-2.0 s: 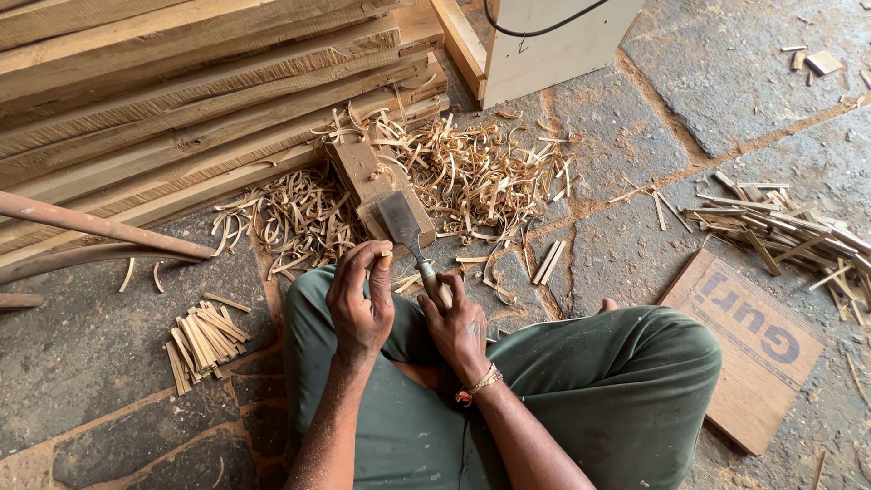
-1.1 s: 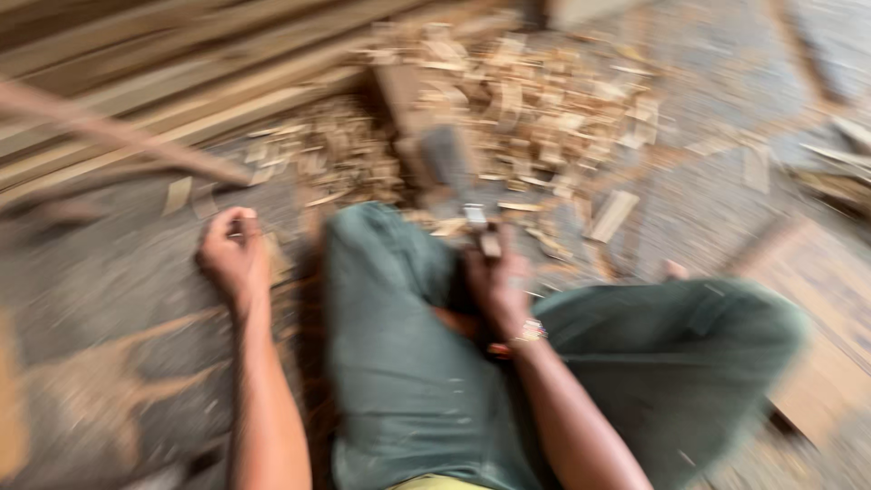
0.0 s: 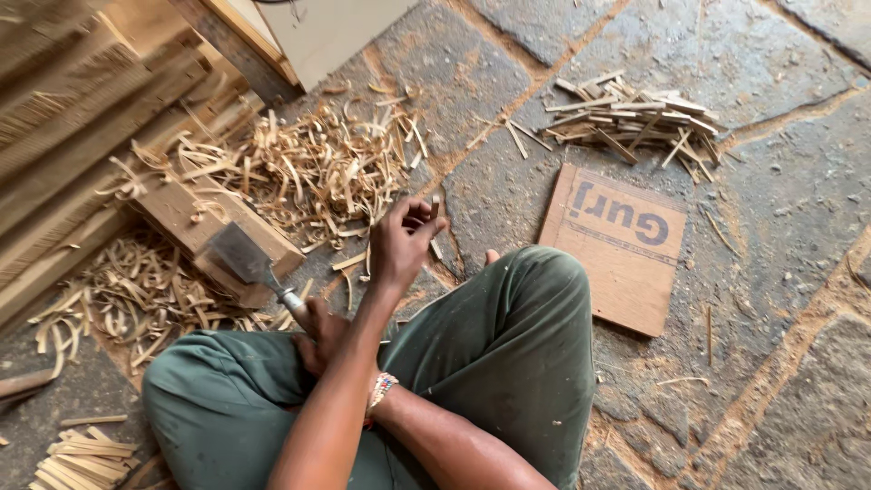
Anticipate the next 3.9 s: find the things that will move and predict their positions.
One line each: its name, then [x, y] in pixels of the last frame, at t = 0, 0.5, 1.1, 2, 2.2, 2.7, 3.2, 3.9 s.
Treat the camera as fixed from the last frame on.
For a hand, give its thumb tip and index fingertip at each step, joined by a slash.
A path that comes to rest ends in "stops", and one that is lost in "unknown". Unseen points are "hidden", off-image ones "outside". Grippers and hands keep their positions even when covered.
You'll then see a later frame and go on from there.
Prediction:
wide-bladed chisel: [279, 289] [330, 254] [336, 261] [329, 264] [332, 263] [335, 262] [344, 259] [355, 309]
thin wooden strip: [434, 210] [244, 252] [246, 242] [256, 240] [256, 242] [260, 240] [262, 239] [261, 251]
left hand: [443, 218]/[434, 216] [250, 241]/[245, 239] [238, 245]/[228, 226] [279, 265]/[278, 253] [282, 262]/[278, 250] [289, 258]/[286, 248] [291, 263]/[283, 250] [396, 296]/[369, 310]
right hand: [297, 338]/[308, 304] [336, 298]/[352, 276] [346, 302]/[361, 276] [339, 305]/[355, 281] [341, 306]/[357, 282] [345, 304]/[360, 278] [358, 299]/[374, 267] [402, 342]/[396, 323]

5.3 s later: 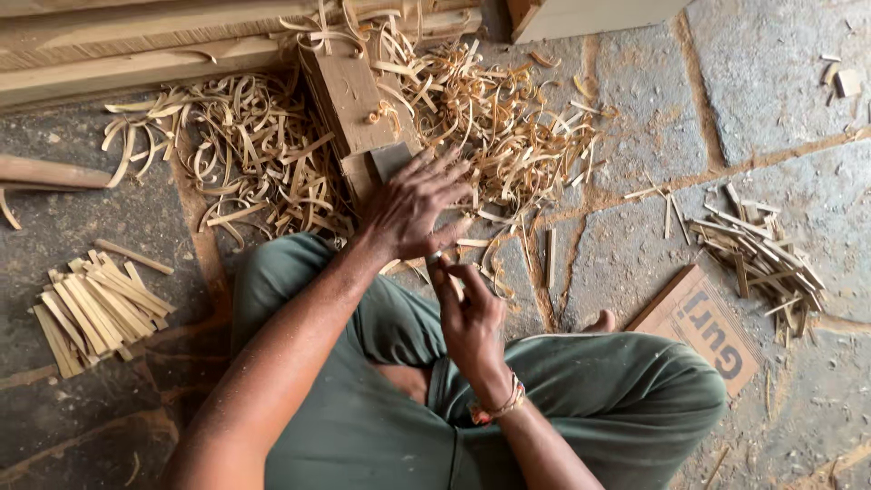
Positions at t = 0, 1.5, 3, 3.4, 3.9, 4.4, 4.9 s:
wide-bladed chisel: [422, 229] [439, 272] [450, 219] [458, 261] [447, 296] [448, 296] [441, 285]
left hand: [468, 221]/[467, 187] [488, 278]/[479, 237] [375, 169]/[370, 180] [435, 191]/[425, 193] [496, 290]/[452, 291] [498, 289]/[451, 292] [487, 284]/[485, 241]
right hand: [443, 277]/[442, 270] [460, 325]/[463, 327] [464, 259]/[463, 244] [480, 313]/[479, 296] [474, 353]/[473, 334] [469, 352]/[468, 339] [459, 339]/[460, 337]

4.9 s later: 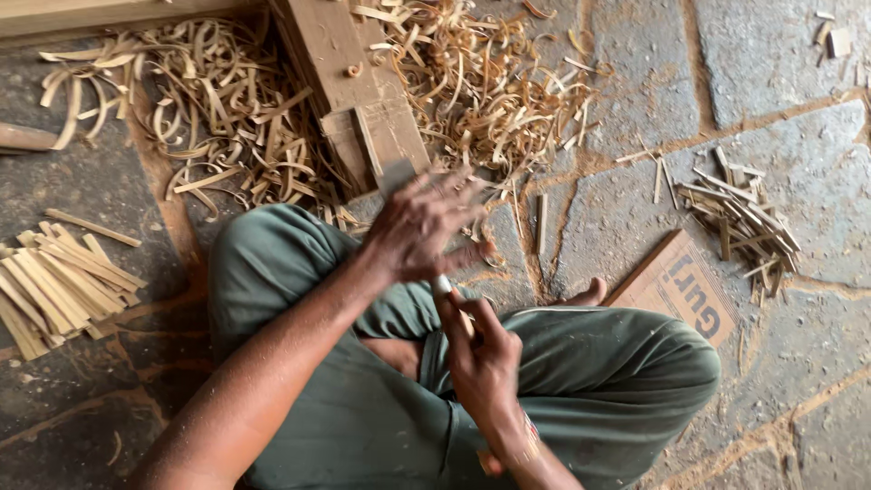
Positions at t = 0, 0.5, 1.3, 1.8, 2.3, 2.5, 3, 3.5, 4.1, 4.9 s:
wide-bladed chisel: [429, 253] [416, 215] [416, 205] [414, 192] [435, 249] [425, 233] [411, 187] [452, 218] [446, 225] [433, 263]
thin wooden strip: [369, 142] [369, 142] [369, 142] [369, 142] [369, 142] [369, 142] [363, 130] [358, 121] [359, 134] [366, 136]
left hand: [477, 252]/[474, 208] [462, 204]/[460, 157] [456, 167]/[462, 148] [463, 183]/[470, 171] [486, 239]/[475, 225] [474, 225]/[470, 201] [438, 135]/[436, 110] [364, 130]/[358, 147] [363, 128]/[357, 144] [487, 282]/[440, 272]
right hand: [449, 308]/[449, 306] [438, 266]/[442, 267] [436, 247]/[433, 249] [432, 226]/[429, 227] [463, 304]/[460, 286] [447, 287]/[444, 279] [438, 227]/[434, 217] [471, 264]/[467, 252] [465, 274]/[463, 258] [462, 318]/[459, 306]

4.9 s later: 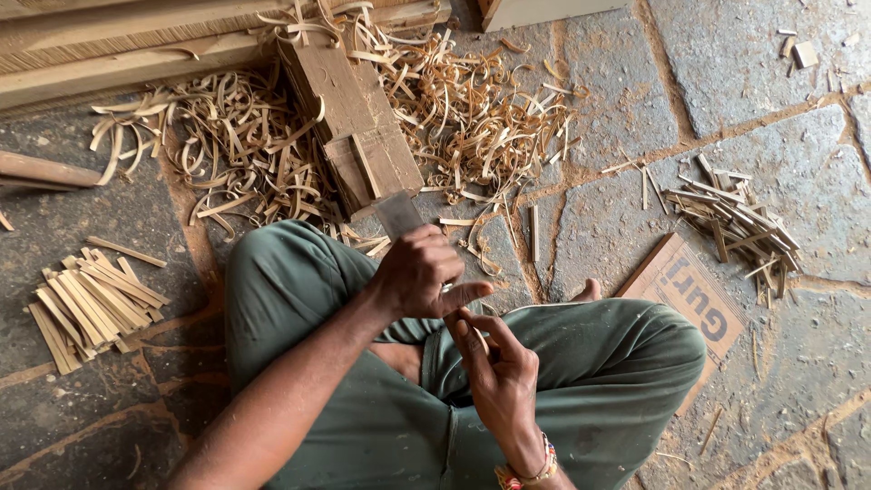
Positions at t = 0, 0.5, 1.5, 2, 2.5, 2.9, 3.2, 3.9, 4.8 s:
wide-bladed chisel: [434, 278] [430, 275] [421, 212] [433, 275] [425, 264] [409, 218] [450, 221] [410, 222] [411, 228]
thin wooden strip: [366, 165] [366, 165] [366, 165] [366, 165] [366, 165] [363, 159] [361, 156] [375, 180] [348, 168]
left hand: [486, 292]/[442, 287] [489, 283]/[438, 281] [467, 214]/[459, 174] [490, 284]/[449, 278] [480, 274]/[479, 212] [461, 197]/[455, 146] [376, 158]/[361, 162] [374, 193]/[360, 183] [341, 165]/[345, 179]
right hand: [465, 329]/[462, 318] [462, 322]/[460, 313] [449, 257]/[443, 249] [472, 327]/[467, 307] [451, 312]/[451, 314] [431, 253]/[430, 251] [468, 264]/[463, 252] [426, 260]/[427, 250] [427, 267]/[426, 259]

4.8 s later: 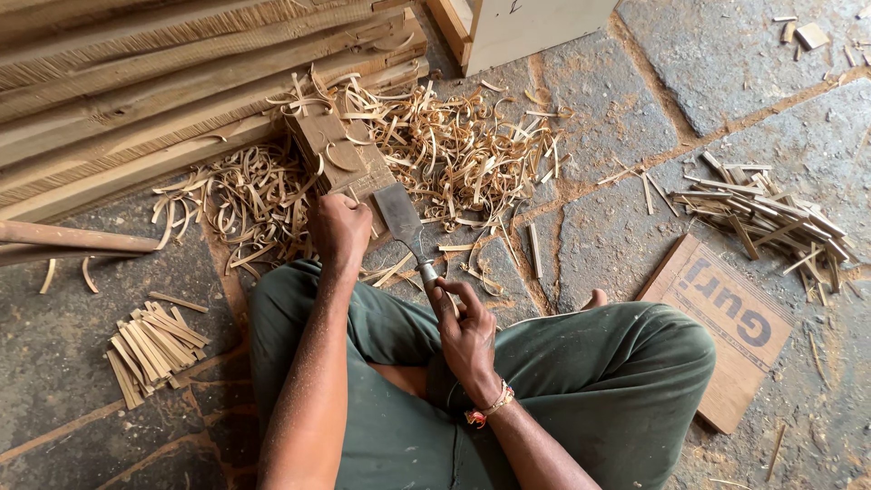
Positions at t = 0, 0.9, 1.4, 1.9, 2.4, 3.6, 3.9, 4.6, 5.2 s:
wide-bladed chisel: [421, 259] [429, 258] [435, 295] [436, 301] [411, 255] [432, 290] [418, 266] [436, 259] [405, 256]
thin wooden strip: [362, 212] [357, 199] [367, 210] [367, 210] [367, 210] [367, 210] [367, 210] [355, 195] [368, 236]
left hand: [356, 211]/[361, 222] [353, 181]/[352, 195] [476, 286]/[455, 285] [487, 303]/[475, 263] [458, 238]/[447, 194] [485, 286]/[472, 237] [465, 260]/[458, 211] [362, 203]/[353, 208] [369, 247]/[364, 236]
right hand: [439, 294]/[438, 287] [450, 293]/[450, 280] [469, 335]/[466, 322] [463, 342]/[462, 339] [430, 288]/[435, 294] [459, 326]/[461, 327] [442, 300]/[441, 298] [454, 293]/[454, 283] [421, 289]/[427, 277]

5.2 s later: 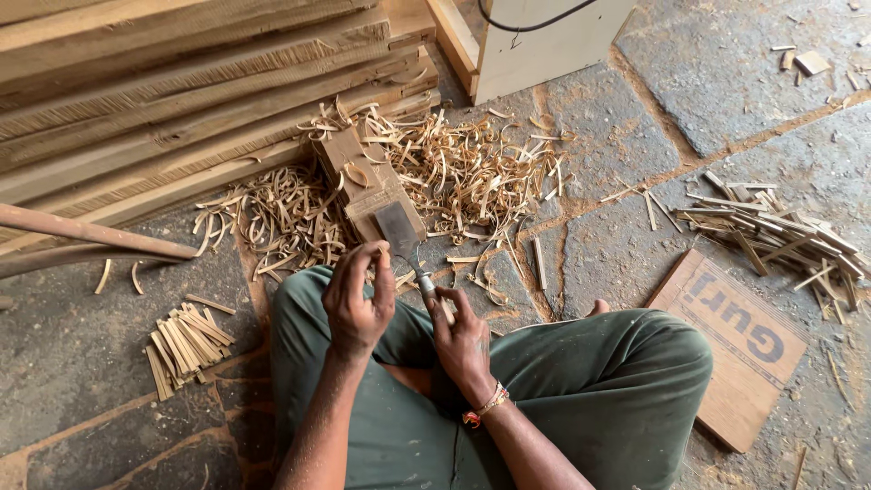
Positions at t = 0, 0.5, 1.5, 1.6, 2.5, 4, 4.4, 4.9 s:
wide-bladed chisel: [418, 269] [420, 267] [440, 273] [440, 273] [443, 309] [427, 259] [419, 257] [421, 254]
thin wooden strip: [382, 246] [374, 235] [376, 228] [376, 228] [385, 227] [363, 213] [361, 257] [198, 292]
left hand: [383, 257]/[379, 247] [367, 229]/[371, 232] [373, 225]/[374, 227] [373, 224]/[374, 227] [485, 297]/[473, 270] [367, 232]/[365, 233] [355, 255]/[353, 251] [212, 312]/[211, 306]
right hand: [432, 301]/[439, 290] [432, 300]/[444, 288] [450, 310]/[460, 300] [450, 311]/[461, 301] [469, 349]/[468, 338] [442, 291]/[443, 285] [434, 285]/[435, 279] [432, 281]/[438, 273]

